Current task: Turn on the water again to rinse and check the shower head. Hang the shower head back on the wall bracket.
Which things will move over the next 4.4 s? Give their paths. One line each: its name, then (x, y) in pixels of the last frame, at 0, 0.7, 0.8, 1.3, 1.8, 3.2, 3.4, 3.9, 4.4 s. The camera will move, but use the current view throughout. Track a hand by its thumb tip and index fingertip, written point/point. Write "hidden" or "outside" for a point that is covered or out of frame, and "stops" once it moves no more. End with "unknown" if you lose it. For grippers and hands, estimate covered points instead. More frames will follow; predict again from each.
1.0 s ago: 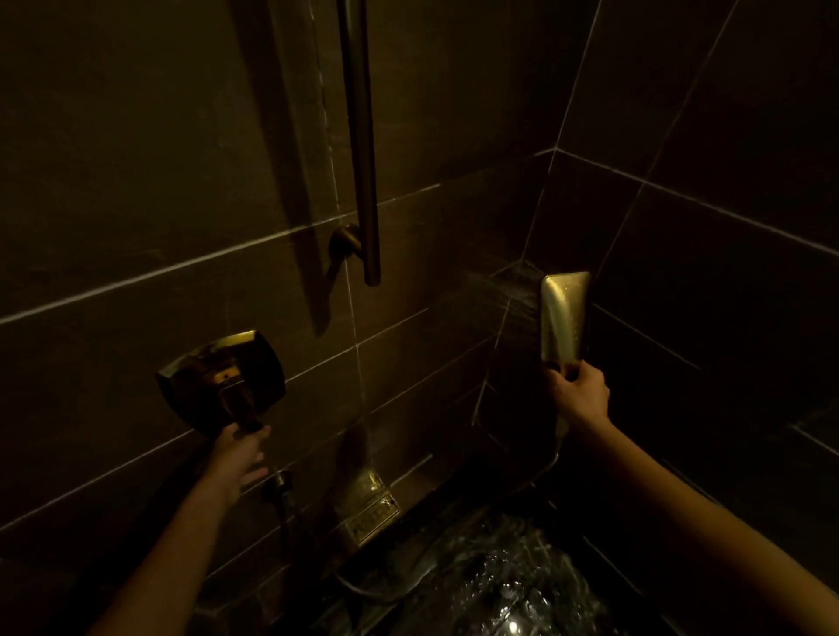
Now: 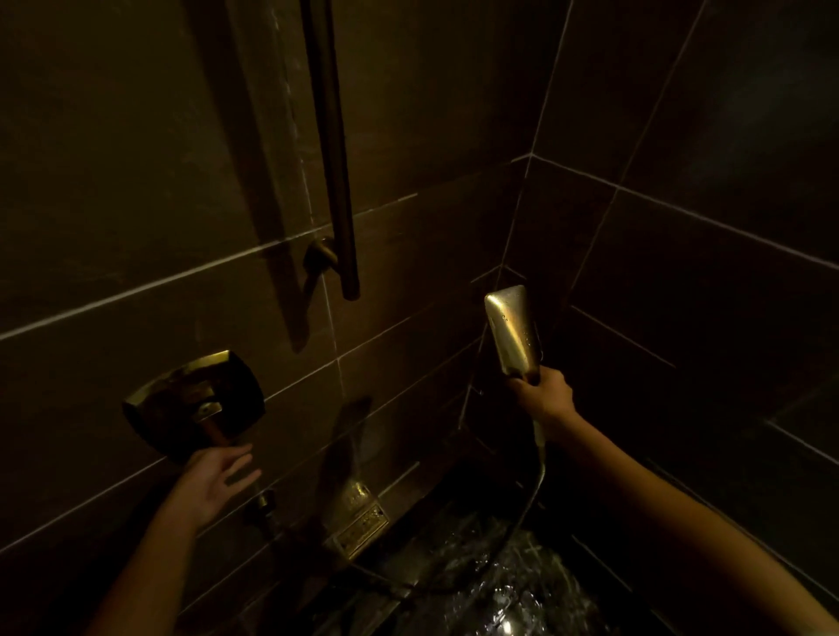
handheld metal shower head: (515, 341) (536, 335) (532, 329) (547, 251) (573, 143) outside hidden outside outside
left hand: (244, 457)/(229, 439) (285, 472)/(270, 459) (324, 467)/(322, 452) (528, 351)/(535, 338) (560, 261)/(564, 248) outside outside outside outside
right hand: (510, 382)/(518, 381) (526, 367)/(514, 355) (522, 360)/(512, 349) (529, 289)/(517, 276) (545, 190)/(535, 187) outside outside outside outside

